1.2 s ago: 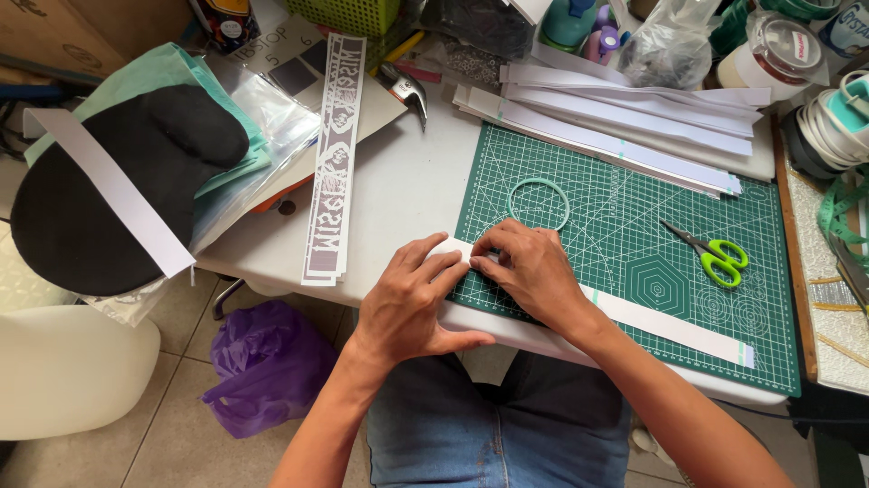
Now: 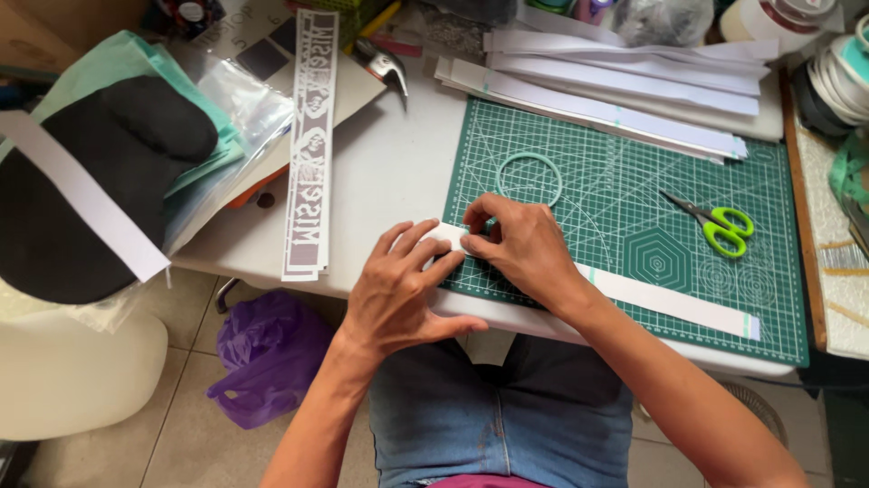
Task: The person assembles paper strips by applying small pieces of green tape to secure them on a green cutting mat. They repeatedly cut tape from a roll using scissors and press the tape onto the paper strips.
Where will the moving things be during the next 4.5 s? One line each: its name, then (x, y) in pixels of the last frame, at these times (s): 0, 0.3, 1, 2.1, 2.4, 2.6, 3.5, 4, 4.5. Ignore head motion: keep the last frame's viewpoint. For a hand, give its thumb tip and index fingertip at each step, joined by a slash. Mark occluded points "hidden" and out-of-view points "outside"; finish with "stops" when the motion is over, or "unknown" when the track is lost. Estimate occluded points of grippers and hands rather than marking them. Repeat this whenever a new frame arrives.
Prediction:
long white paper strip with green tape: (592, 278) (599, 283) (593, 289) (622, 299) (616, 294) (616, 293) (613, 334) (666, 306) (646, 290)
left hand: (484, 329)/(456, 252) (486, 336)/(459, 253) (478, 341)/(467, 265) (527, 323)/(519, 263) (634, 356)/(621, 281) (635, 355)/(622, 280) (592, 346)/(589, 311) (567, 295)/(563, 276) (528, 272)/(506, 262)
right hand: (464, 239)/(470, 222) (519, 253)/(520, 242) (538, 410)/(552, 411) (745, 374)/(781, 340) (738, 372)/(770, 338) (744, 372)/(777, 333) (818, 417)/(824, 402) (867, 360)/outside (833, 341)/(835, 309)

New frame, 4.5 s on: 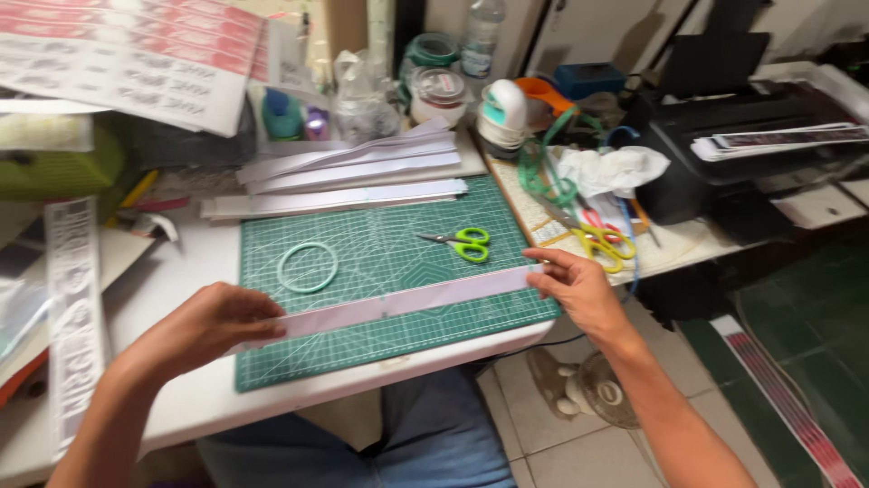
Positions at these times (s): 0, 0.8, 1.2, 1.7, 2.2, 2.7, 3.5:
long white paper strip with green tape: (396, 302) (388, 316) (399, 311) (384, 316) stops
left hand: (288, 330)/(278, 329) (235, 308)/(227, 292) (286, 374)/(255, 339) (284, 377)/(268, 351) (284, 367)/(270, 345) (293, 370)/(267, 328) (365, 369)/(338, 317)
right hand: (531, 281)/(527, 260) (529, 298)/(531, 280) (522, 308)/(523, 286) (519, 319)/(513, 297) (516, 321)/(513, 302) (519, 312)/(514, 287) (509, 343)/(498, 310)

